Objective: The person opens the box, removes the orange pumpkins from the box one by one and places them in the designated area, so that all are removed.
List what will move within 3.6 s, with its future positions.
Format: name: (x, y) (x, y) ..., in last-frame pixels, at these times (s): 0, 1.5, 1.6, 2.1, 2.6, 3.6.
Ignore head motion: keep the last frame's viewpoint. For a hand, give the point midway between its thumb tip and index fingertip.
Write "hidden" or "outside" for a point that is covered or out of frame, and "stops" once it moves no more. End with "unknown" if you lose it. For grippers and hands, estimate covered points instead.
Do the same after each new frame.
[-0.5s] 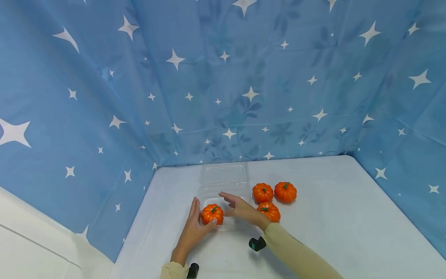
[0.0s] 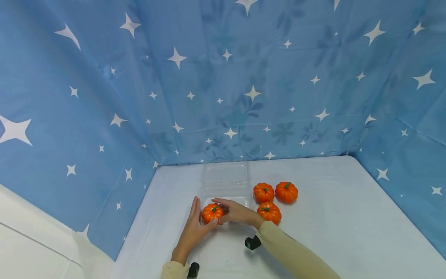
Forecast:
small orange pumpkin: (213, 214) (226, 197) (228, 195) (242, 192) (258, 192) (295, 206)
right hand: (217, 212) (228, 195) (231, 193) (245, 191) (263, 190) (299, 204)

